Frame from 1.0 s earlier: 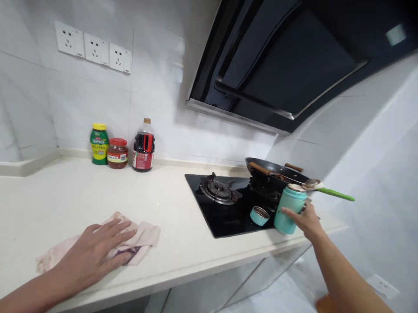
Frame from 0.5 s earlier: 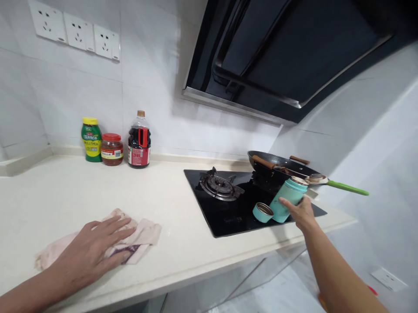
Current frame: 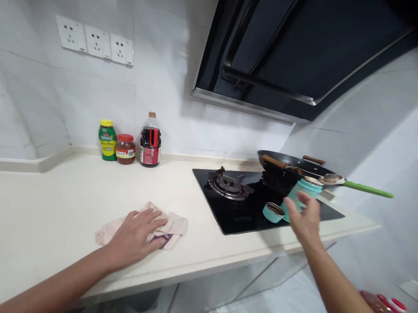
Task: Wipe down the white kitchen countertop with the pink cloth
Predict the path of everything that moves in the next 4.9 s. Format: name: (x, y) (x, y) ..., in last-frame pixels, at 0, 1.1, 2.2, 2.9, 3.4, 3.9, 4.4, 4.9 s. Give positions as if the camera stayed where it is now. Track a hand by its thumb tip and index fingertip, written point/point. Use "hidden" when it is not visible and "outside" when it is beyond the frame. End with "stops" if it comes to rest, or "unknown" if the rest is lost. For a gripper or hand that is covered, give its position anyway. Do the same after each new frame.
pink cloth: (152, 228) (249, 240) (232, 216) (173, 250) (265, 248) (214, 237) (201, 282) (222, 244)
left hand: (165, 240)/(168, 224) (92, 267)/(100, 246) (89, 269)/(98, 247) (89, 264)/(98, 245) (89, 266)/(98, 246) (91, 264)/(100, 244) (88, 265)/(97, 246) (88, 265)/(97, 247)
right hand: (276, 197)/(283, 191) (261, 256)/(253, 240) (232, 214)/(236, 206) (188, 259)/(180, 241) (267, 243)/(265, 233) (211, 240)/(214, 234) (199, 279)/(198, 266) (230, 221)/(224, 216)

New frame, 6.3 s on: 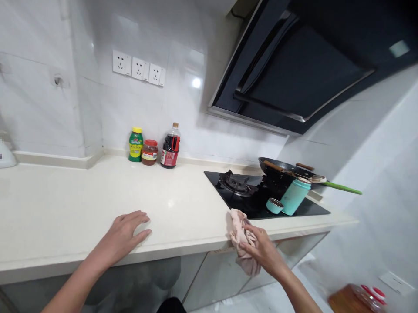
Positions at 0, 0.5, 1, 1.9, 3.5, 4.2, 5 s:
pink cloth: (243, 239) (255, 255) (270, 276) (215, 221) (129, 195) (202, 204) (171, 196)
left hand: (148, 231)/(148, 222) (149, 232)/(149, 223) (148, 232)/(148, 223) (147, 233)/(148, 224) (145, 240)/(148, 228) (145, 234)/(148, 224) (146, 234)/(147, 218)

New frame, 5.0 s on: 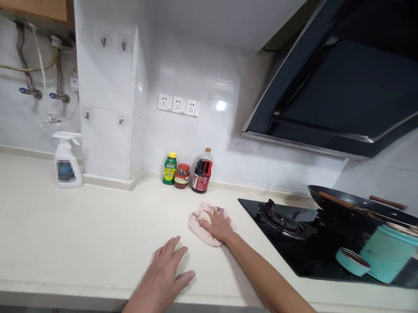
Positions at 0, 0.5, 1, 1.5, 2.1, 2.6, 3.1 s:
pink cloth: (206, 224) (195, 258) (270, 286) (180, 293) (279, 298) (242, 296) (198, 277)
left hand: (186, 273)/(187, 252) (186, 261)/(184, 232) (192, 270)/(188, 248) (184, 255)/(185, 244) (186, 262)/(184, 250) (187, 263)/(186, 252) (181, 254)/(182, 239)
right hand: (199, 221)/(204, 210) (188, 264)/(188, 238) (273, 291)/(267, 271) (168, 302)/(167, 278) (278, 303)/(275, 290) (242, 307)/(244, 279) (192, 269)/(198, 246)

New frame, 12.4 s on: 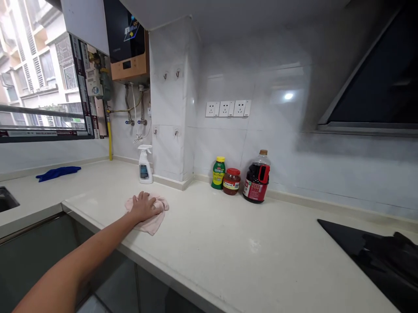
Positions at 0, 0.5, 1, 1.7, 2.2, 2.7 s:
pink cloth: (150, 214) (253, 258) (273, 306) (185, 263) (213, 224) outside
left hand: (162, 210)/(157, 204) (283, 263)/(267, 239) outside/(292, 275) (197, 272)/(197, 243) (232, 222)/(221, 208) outside/(382, 304)

